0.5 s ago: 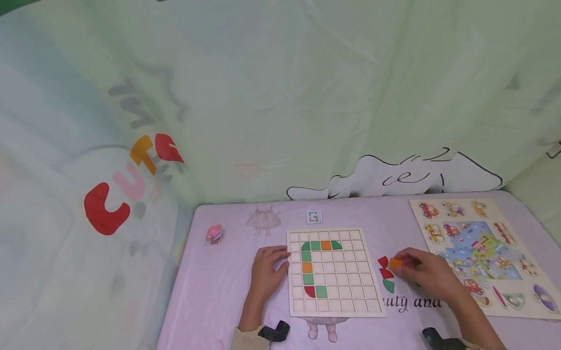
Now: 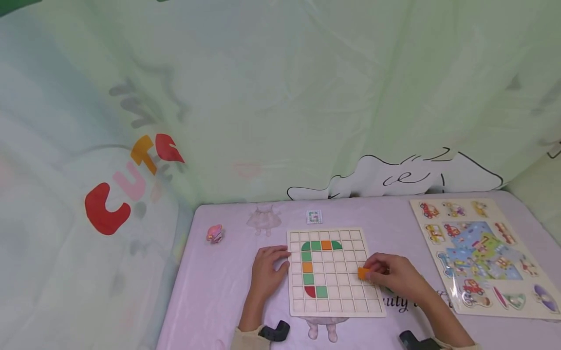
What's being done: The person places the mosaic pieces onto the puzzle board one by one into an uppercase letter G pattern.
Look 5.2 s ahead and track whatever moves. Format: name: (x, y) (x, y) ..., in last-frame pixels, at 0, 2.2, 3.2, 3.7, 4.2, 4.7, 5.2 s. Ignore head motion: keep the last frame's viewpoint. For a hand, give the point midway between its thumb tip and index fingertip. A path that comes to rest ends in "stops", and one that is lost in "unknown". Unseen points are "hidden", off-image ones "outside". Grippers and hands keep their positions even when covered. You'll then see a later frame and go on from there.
orange square tile: (363, 273) (333, 292) stops
right hand: (377, 271) (346, 287) (347, 289) (369, 279) (421, 273) (427, 278) (425, 279)

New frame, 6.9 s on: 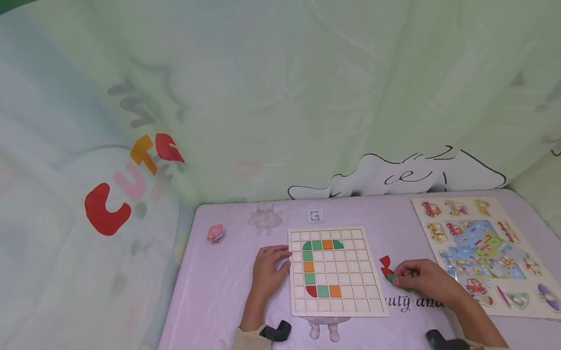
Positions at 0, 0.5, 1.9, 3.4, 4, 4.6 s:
green quarter-circle tile: (391, 278) (392, 274) (349, 290) stops
right hand: (404, 279) (402, 274) (361, 286) stops

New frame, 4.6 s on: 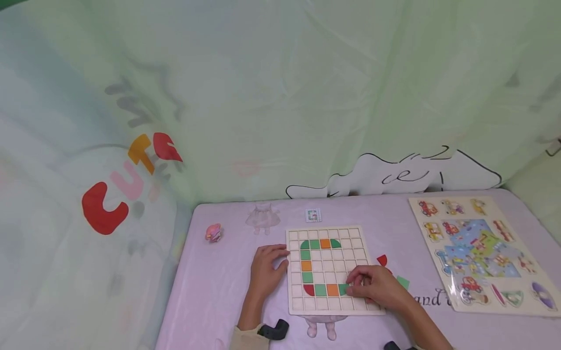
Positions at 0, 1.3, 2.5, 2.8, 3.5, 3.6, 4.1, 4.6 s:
green square tile: (402, 283) (402, 282) (401, 277) (389, 275) (357, 273) (353, 274) (346, 276) (343, 277)
right hand: (360, 285) (411, 281) (412, 275) (400, 272) (368, 268) (364, 269) (358, 270) (357, 272)

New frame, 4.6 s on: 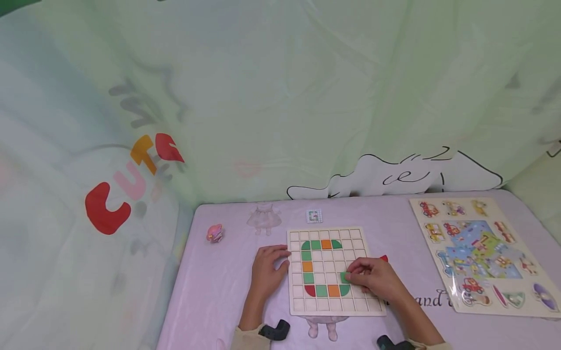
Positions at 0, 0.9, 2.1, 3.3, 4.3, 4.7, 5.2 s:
red quarter-circle tile: (384, 258) (384, 258) (384, 258) (383, 260) (386, 260) (377, 260) (349, 257)
right hand: (358, 273) (355, 274) (359, 275) (396, 259) (397, 255) (386, 254) (360, 255)

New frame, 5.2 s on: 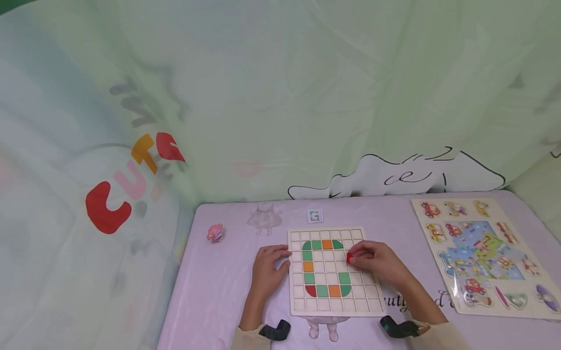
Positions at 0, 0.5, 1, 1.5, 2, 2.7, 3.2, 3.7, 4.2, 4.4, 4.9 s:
red quarter-circle tile: (350, 258) (343, 261) (341, 265) stops
right hand: (361, 256) (354, 258) (352, 262) (351, 264) (352, 265) (352, 264) (355, 263) (385, 262) (398, 269) stops

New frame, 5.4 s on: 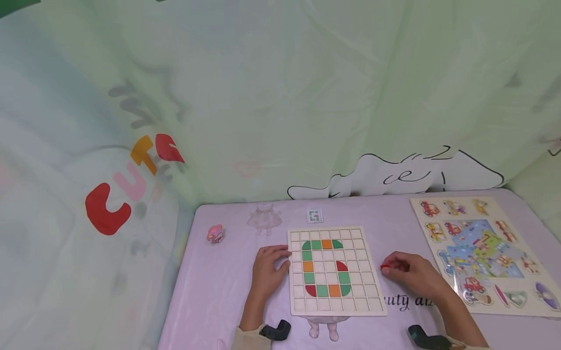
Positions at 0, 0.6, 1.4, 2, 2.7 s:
red quarter-circle tile: (385, 266) (370, 260) (337, 267) (331, 267) (332, 267)
right hand: (393, 268) (378, 262) (348, 263) (344, 261) (349, 260)

